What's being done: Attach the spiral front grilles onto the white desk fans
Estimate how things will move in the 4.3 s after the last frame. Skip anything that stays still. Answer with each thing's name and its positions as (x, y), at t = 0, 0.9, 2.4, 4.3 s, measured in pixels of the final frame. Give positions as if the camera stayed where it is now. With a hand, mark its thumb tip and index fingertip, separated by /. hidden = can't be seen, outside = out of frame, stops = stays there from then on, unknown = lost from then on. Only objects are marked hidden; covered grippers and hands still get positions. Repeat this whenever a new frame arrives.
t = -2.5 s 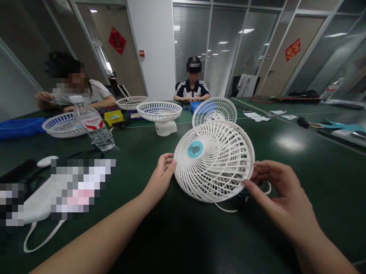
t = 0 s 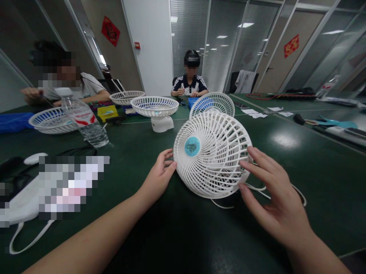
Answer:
white spiral front grille with blue center badge: (209, 154) (209, 153) (209, 154) (229, 156)
white desk fan with rectangular vented plate and cord: (217, 157) (216, 156) (217, 156) (235, 159)
left hand: (177, 161)/(174, 151) (175, 160)/(175, 151) (180, 165)/(175, 146) (185, 180)/(190, 158)
right hand: (244, 187)/(241, 164) (242, 184)/(247, 154) (239, 185)/(251, 151) (256, 168)/(247, 168)

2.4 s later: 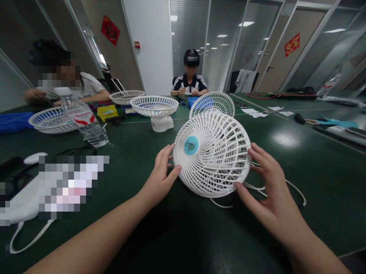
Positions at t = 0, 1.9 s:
white spiral front grille with blue center badge: (209, 154) (229, 156)
white desk fan with rectangular vented plate and cord: (216, 156) (235, 158)
left hand: (180, 165)/(175, 146) (185, 180)/(189, 157)
right hand: (238, 185)/(251, 151) (256, 168)/(247, 167)

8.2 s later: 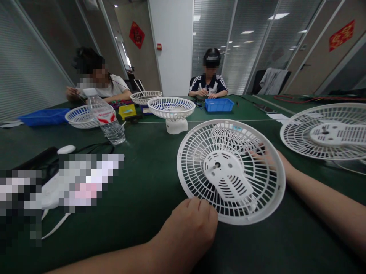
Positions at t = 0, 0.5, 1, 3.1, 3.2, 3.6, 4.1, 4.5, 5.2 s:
white spiral front grille with blue center badge: (237, 141) (238, 140) (237, 138) hidden (239, 129) (237, 141) (224, 163) (225, 159) (225, 160)
white desk fan with rounded vented plate: (230, 170) (230, 171) (230, 171) (232, 163) (237, 168) (237, 168) (233, 168) (234, 163) (232, 165)
left hand: (205, 218)/(207, 225) (207, 220)/(208, 225) (209, 222)/(207, 227) (201, 201)/(205, 204) (200, 181)/(202, 182) (166, 151)/(173, 143) (180, 157)/(179, 144) (187, 162)/(179, 143) (188, 161)/(181, 145)

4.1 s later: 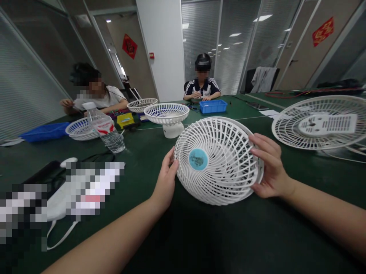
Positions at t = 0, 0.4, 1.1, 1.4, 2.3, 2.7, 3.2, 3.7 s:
left hand: (177, 159)/(176, 147) (183, 163)/(175, 146) stops
right hand: (247, 185)/(256, 152) (250, 185)/(264, 146) (250, 181)/(259, 145) stops

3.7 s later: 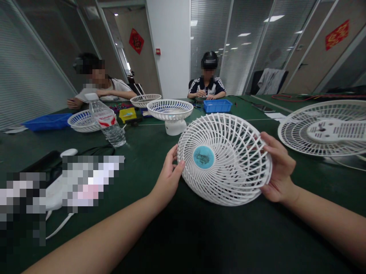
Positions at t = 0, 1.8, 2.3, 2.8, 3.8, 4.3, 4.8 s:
white desk fan with rectangular vented plate and cord: (329, 129) (329, 129) (329, 129) (329, 129) (288, 125) (271, 124) (239, 122)
left hand: (184, 160)/(180, 144) (175, 155)/(173, 145) (176, 153)/(180, 147) (177, 147)/(188, 145) (185, 151)/(196, 149) (180, 148)/(194, 146) (177, 143)/(190, 139)
right hand: (254, 183)/(269, 147) (255, 153)/(246, 148) (238, 160)/(232, 159) (235, 162)/(230, 163) unknown

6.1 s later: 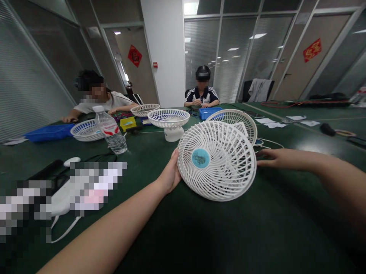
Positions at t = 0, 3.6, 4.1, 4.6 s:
white desk fan with rectangular vented plate and cord: (232, 128) (228, 137) (222, 175) (223, 162)
white desk fan with rounded vented plate: (219, 162) (334, 135) stops
left hand: (180, 149)/(186, 144) (226, 177)/(226, 164) (211, 254)/(215, 217) (223, 241)/(209, 196)

